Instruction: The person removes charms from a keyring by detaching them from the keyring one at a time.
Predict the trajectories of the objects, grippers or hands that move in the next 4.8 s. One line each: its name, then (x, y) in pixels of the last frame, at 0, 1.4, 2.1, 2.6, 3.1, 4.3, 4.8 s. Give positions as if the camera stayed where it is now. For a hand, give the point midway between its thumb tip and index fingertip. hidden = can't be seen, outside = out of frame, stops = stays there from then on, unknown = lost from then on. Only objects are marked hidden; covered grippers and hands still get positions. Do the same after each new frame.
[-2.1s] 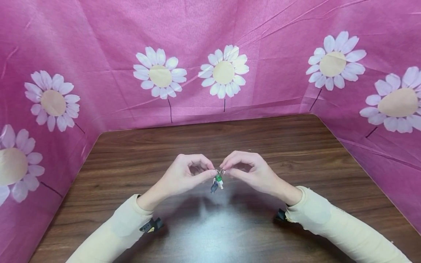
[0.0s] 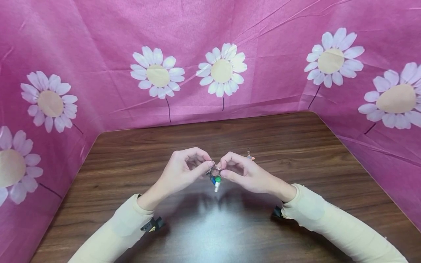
green and white charm: (218, 183) (235, 178) (237, 176) (233, 169) (234, 170) (235, 177) (234, 179)
blue charm: (213, 180) (224, 177) (217, 182) (216, 171) (215, 172) (221, 179) (219, 182)
left hand: (216, 166) (218, 176) (219, 174) (216, 165) (217, 166) (218, 171) (219, 174)
right hand: (226, 174) (227, 168) (226, 165) (221, 158) (224, 160) (225, 165) (225, 168)

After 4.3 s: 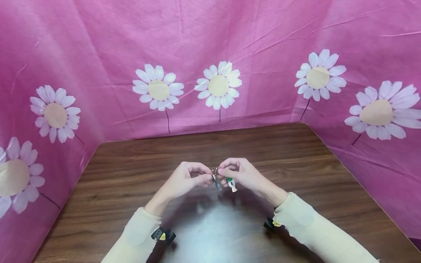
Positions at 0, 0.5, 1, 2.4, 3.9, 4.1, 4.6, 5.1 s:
blue charm: (218, 186) (217, 190) (218, 189) (214, 183) (214, 179) (210, 177) (214, 182) (212, 189)

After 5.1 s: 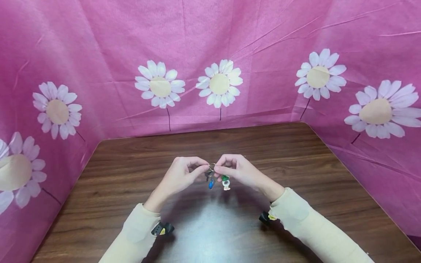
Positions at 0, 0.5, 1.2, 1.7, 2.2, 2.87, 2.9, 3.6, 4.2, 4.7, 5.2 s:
green and white charm: (226, 182) (223, 188) (237, 179) (262, 173) (260, 166) (260, 166) (260, 166) (260, 165) stops
blue charm: (211, 184) (208, 178) (211, 188) (202, 202) (204, 196) (209, 194) (209, 194) (220, 188) (217, 180) (221, 184) (228, 179)
keyring with silver key: (209, 172) (207, 169) (205, 177) (199, 194) (200, 190) (206, 185) (206, 185) (215, 178) (213, 171) (215, 175) (214, 176)
left hand: (213, 168) (211, 164) (209, 172) (201, 189) (202, 185) (208, 181) (209, 181) (217, 173) (216, 166) (219, 168) (217, 170)
right hand: (219, 172) (218, 178) (234, 168) (262, 163) (265, 157) (265, 158) (265, 158) (263, 156) (243, 161) (222, 192) (228, 184)

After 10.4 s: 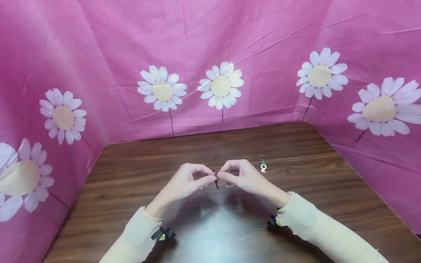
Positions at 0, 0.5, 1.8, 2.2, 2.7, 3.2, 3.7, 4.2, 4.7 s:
blue charm: (230, 183) (229, 185) (231, 185) (231, 184) (230, 185) (229, 186) (230, 184) (231, 184) (232, 192)
keyring with silver key: (216, 178) (214, 175) (215, 178) (214, 175) (213, 178) (213, 176) (213, 175) (215, 177) (209, 169)
left hand: (220, 180) (216, 178) (218, 178) (217, 175) (217, 175) (217, 176) (217, 173) (219, 176) (212, 164)
right hand: (222, 178) (221, 180) (221, 181) (222, 179) (222, 182) (220, 182) (221, 180) (222, 180) (224, 188)

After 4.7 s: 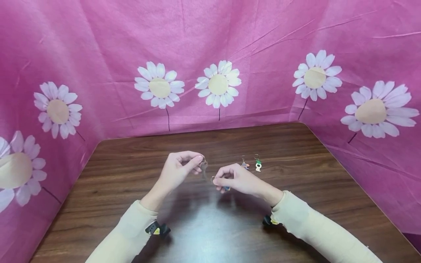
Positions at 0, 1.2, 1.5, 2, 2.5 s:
blue charm: (226, 188) (265, 171) (270, 170) (268, 164) (268, 164)
keyring with silver key: (204, 165) (180, 192) (175, 188) (173, 179) (176, 176)
left hand: (207, 161) (183, 189) (177, 185) (174, 176) (176, 174)
right hand: (218, 184) (265, 164) (270, 162) (270, 159) (269, 156)

